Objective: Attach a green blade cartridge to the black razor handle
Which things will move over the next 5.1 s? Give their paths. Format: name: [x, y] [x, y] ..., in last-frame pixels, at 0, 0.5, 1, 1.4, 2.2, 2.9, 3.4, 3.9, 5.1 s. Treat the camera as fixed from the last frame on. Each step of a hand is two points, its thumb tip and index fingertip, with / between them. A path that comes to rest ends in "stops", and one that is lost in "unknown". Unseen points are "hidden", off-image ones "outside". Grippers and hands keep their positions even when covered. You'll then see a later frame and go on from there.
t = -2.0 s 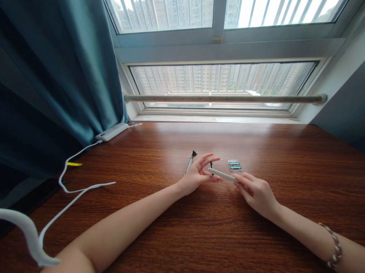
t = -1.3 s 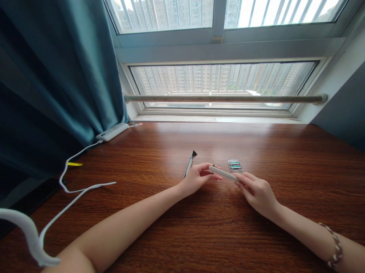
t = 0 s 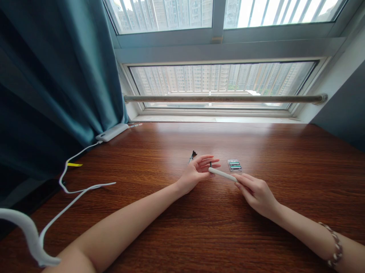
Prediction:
white toothbrush: [224, 175] [225, 174] [232, 170] [225, 177] [240, 202] stops
green blade cartridge: [210, 166] [212, 171] [209, 167] [206, 164] [206, 163] [209, 161] [210, 162] [209, 163] [215, 156]
left hand: [215, 176]/[214, 158] [217, 181]/[215, 157] [211, 166]/[212, 160] [212, 171]/[208, 155] [203, 161]/[207, 154] [210, 166]/[210, 152] [209, 164]/[212, 154] [209, 163]/[215, 164] [199, 154]/[197, 159]
right hand: [239, 185]/[229, 176] [238, 183]/[231, 176] [241, 175]/[235, 167] [231, 185]/[223, 176] [206, 167]/[206, 161] [211, 168]/[211, 156] [211, 173]/[211, 156] [210, 172]/[210, 158] [219, 161]/[216, 154]

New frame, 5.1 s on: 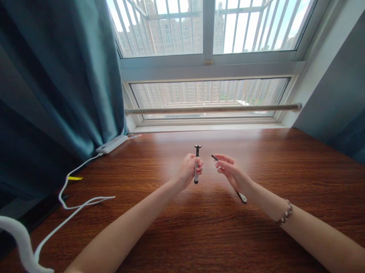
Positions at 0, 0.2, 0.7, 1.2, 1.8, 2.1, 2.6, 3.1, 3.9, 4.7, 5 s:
black and silver razor handle: [197, 165] [198, 174] [197, 173] [204, 174] [210, 182] [209, 182] [209, 183] [209, 183] [209, 183] [210, 183] [208, 181]
green blade cartridge: [214, 158] [211, 164] [210, 166] [218, 154] [219, 159] [219, 159] [220, 160] [220, 161] [220, 161] [219, 161] [215, 157]
left hand: [200, 158]/[199, 162] [210, 161]/[203, 174] [210, 163]/[211, 169] [213, 165]/[213, 169] [215, 170]/[226, 182] [216, 170]/[226, 184] [215, 170]/[223, 185] [216, 171]/[223, 186] [218, 173]/[222, 185] [218, 175]/[220, 178] [214, 169]/[213, 173]
right hand: [218, 162]/[215, 156] [211, 173]/[211, 161] [210, 175]/[210, 161] [225, 157]/[214, 154] [228, 162]/[212, 159] [228, 163]/[211, 160] [228, 164]/[210, 160] [228, 165]/[212, 160] [228, 166]/[212, 160] [225, 167]/[214, 160] [223, 160]/[215, 157]

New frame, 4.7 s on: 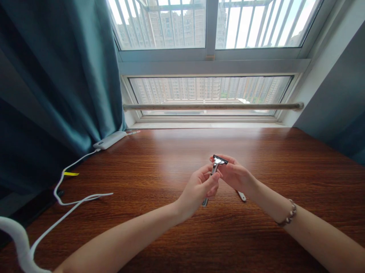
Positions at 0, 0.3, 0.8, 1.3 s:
green blade cartridge: [220, 159] [215, 155] [206, 158] [209, 159]
clear tray of spare cartridges: [232, 167] [232, 167] [232, 167] [245, 163]
left hand: [219, 173]/[220, 177] [214, 168]/[214, 172] [208, 166]/[213, 171] [212, 168]/[214, 171]
right hand: [226, 166]/[215, 158] [223, 158]/[216, 155] [234, 169]/[229, 152] [240, 170]/[235, 153]

